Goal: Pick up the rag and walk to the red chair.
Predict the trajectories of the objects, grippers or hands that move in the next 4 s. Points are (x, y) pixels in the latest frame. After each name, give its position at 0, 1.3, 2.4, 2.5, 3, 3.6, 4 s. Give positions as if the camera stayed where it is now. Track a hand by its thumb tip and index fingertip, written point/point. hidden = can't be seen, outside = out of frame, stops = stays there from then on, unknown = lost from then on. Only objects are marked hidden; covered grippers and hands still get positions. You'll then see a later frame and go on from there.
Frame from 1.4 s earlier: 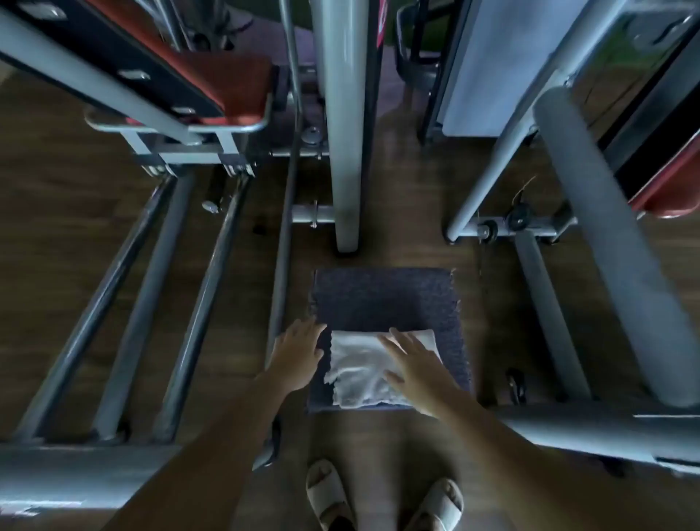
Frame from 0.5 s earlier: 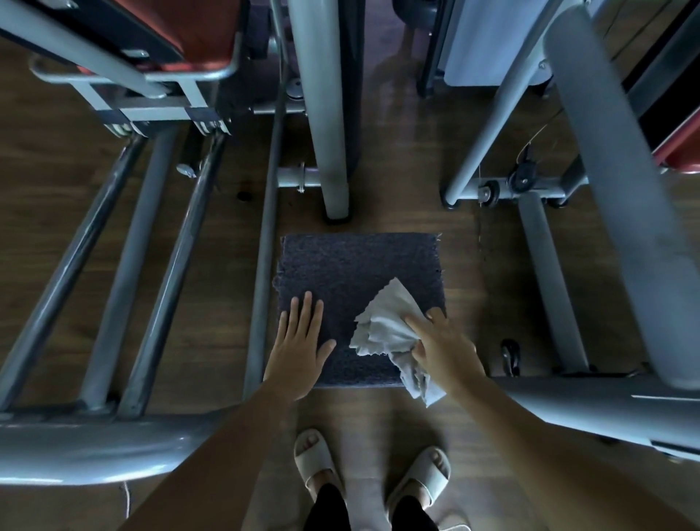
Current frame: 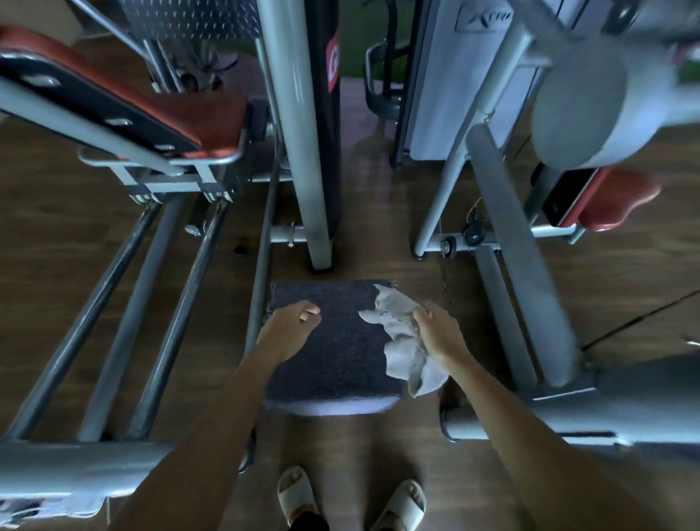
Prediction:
white rag: (404, 339) outside outside outside outside outside outside
left hand: (319, 314)/(320, 313) outside/(629, 507) outside outside outside outside outside
right hand: (415, 311)/(415, 325) outside outside outside outside outside outside

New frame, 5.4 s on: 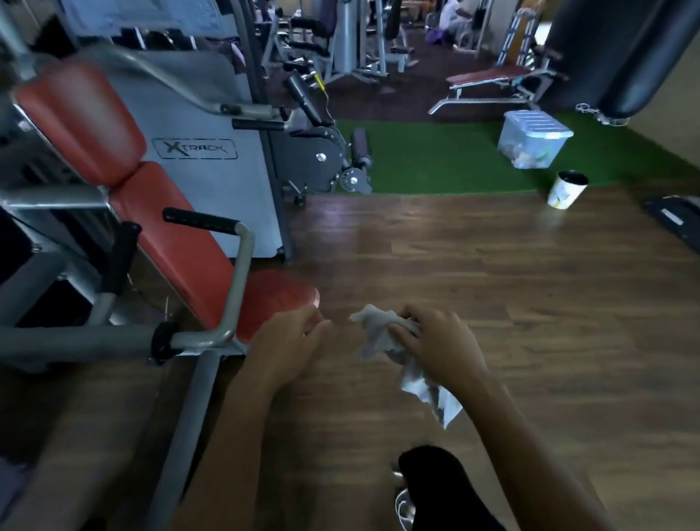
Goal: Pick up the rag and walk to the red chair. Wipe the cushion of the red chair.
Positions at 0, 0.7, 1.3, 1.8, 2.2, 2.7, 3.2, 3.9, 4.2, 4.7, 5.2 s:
white rag: (400, 356) (393, 217) (320, 214) (305, 241) (296, 276) (301, 300) (295, 297) (292, 296) (299, 295) (295, 295) (290, 293)
left hand: (329, 321)/(322, 331) (328, 231)/(330, 237) (273, 243)/(275, 249) (274, 270)/(275, 270) (285, 307)/(273, 314) (289, 315)/(272, 325) (285, 315)/(269, 324) (294, 310)/(278, 320) stops
right hand: (392, 325)/(397, 326) (386, 199)/(384, 204) (308, 204)/(307, 204) (298, 236)/(295, 239) (292, 270)/(284, 275) (307, 297)/(296, 299) (302, 295)/(290, 296) (297, 296)/(289, 298) (305, 294)/(297, 296) (297, 294)/(289, 295) (295, 293)/(286, 293)

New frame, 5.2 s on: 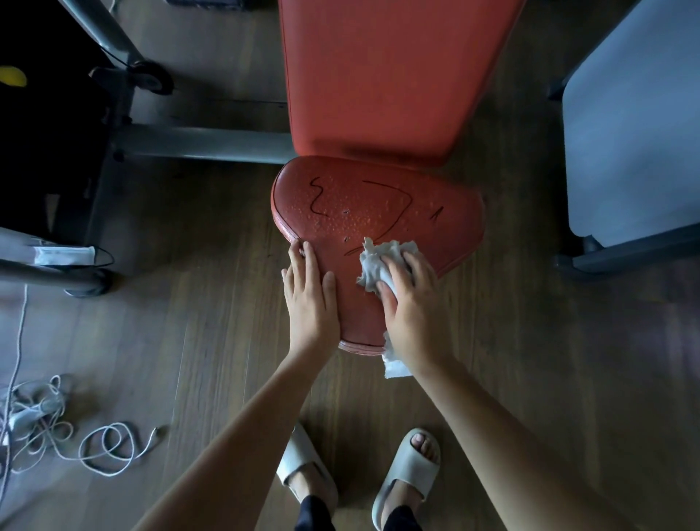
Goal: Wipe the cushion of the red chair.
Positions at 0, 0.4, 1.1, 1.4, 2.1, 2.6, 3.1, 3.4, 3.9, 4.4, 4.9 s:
white rag: (383, 269) (401, 262) (422, 211) (420, 212) (434, 233) (424, 228) (413, 230) (412, 276) (454, 327) (427, 350) (389, 344)
left hand: (324, 271)/(303, 242) (323, 273)/(305, 241) (321, 268)/(302, 235) (316, 268)/(297, 236) (321, 265)/(301, 232) (316, 268)/(298, 232) (313, 270)/(294, 236) (309, 272)/(291, 237) (317, 265)/(296, 235) (374, 299)/(367, 262) (351, 294)/(360, 271)
right hand: (383, 282)/(387, 257) (405, 270)/(408, 247) (428, 212)/(432, 192) (428, 216)/(431, 191) (434, 210)/(439, 188) (423, 214)/(430, 189) (412, 226)/(417, 204) (420, 252)/(419, 243) (488, 299)/(485, 285) (454, 321)/(453, 301) (421, 305)/(428, 276)

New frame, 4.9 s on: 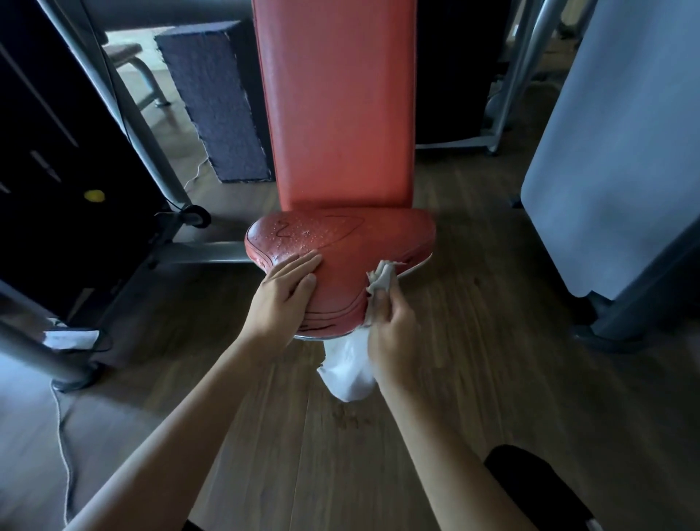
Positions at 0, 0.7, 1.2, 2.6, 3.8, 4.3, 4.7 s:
white rag: (357, 345) (353, 348) (349, 363) (405, 342) (392, 331) (376, 361) (390, 344)
left hand: (308, 275)/(319, 256) (307, 278)/(319, 259) (309, 274)/(322, 257) (318, 272)/(329, 254) (361, 259)/(374, 244) (358, 259)/(367, 245) (349, 269)/(359, 252)
right hand: (381, 286)/(388, 264) (373, 285)/(374, 268) (372, 300)/(367, 290) (431, 276)/(440, 267) (407, 270)/(409, 269) (380, 297)/(382, 295) (386, 283)/(388, 283)

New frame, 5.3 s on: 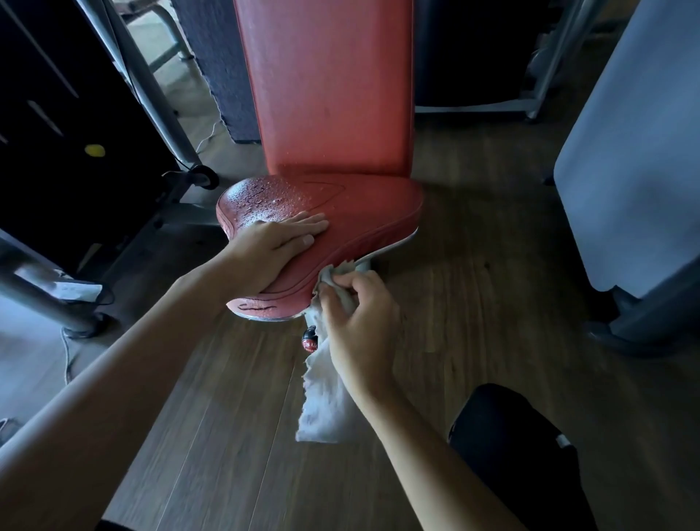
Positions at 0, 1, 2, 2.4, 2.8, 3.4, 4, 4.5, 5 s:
white rag: (326, 367) (337, 337) (351, 317) (356, 320) (381, 281) (369, 293) (356, 314) (398, 304) (397, 270)
left hand: (309, 239)/(326, 221) (307, 238)/(325, 221) (310, 235)/(328, 220) (313, 234)/(330, 218) (313, 235)/(336, 217) (322, 229)/(341, 213) (323, 227)/(342, 210) (358, 221)/(369, 201) (384, 212)/(390, 187)
right hand: (324, 285)/(328, 287) (339, 273)/(340, 274) (351, 257)/(355, 266) (349, 253)/(354, 260) (394, 236)/(395, 233) (383, 240)/(386, 241) (372, 236)/(374, 239) (428, 242)/(433, 234) (429, 218)/(433, 200)

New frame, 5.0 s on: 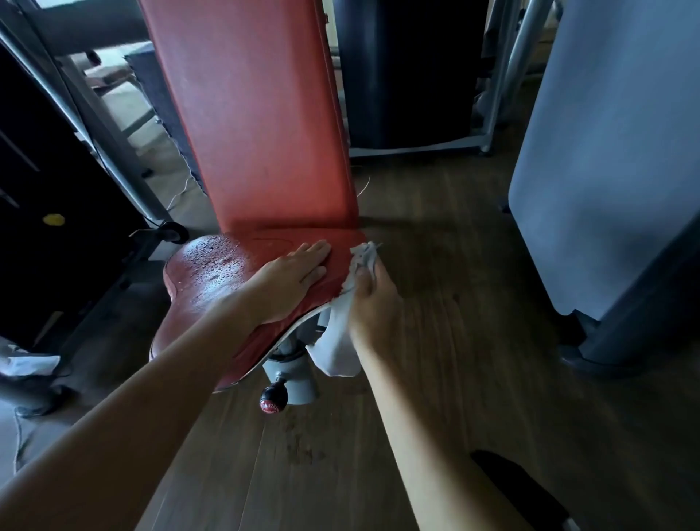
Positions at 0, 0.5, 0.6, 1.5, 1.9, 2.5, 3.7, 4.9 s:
white rag: (341, 323) (349, 326) (354, 305) (360, 286) (355, 287) (348, 316) (320, 246) (236, 272)
left hand: (322, 266)/(329, 240) (320, 263)/(328, 236) (320, 263)/(327, 236) (321, 261)/(328, 236) (322, 261)/(327, 236) (321, 261)/(328, 235) (209, 279)/(175, 269) (213, 273)/(157, 275)
right hand: (366, 268)/(371, 249) (367, 269)/(358, 261) (371, 253)/(360, 253) (366, 222)/(356, 225) (362, 221)/(352, 227) (363, 258)/(354, 263) (318, 223)/(320, 214) (241, 266)/(233, 265)

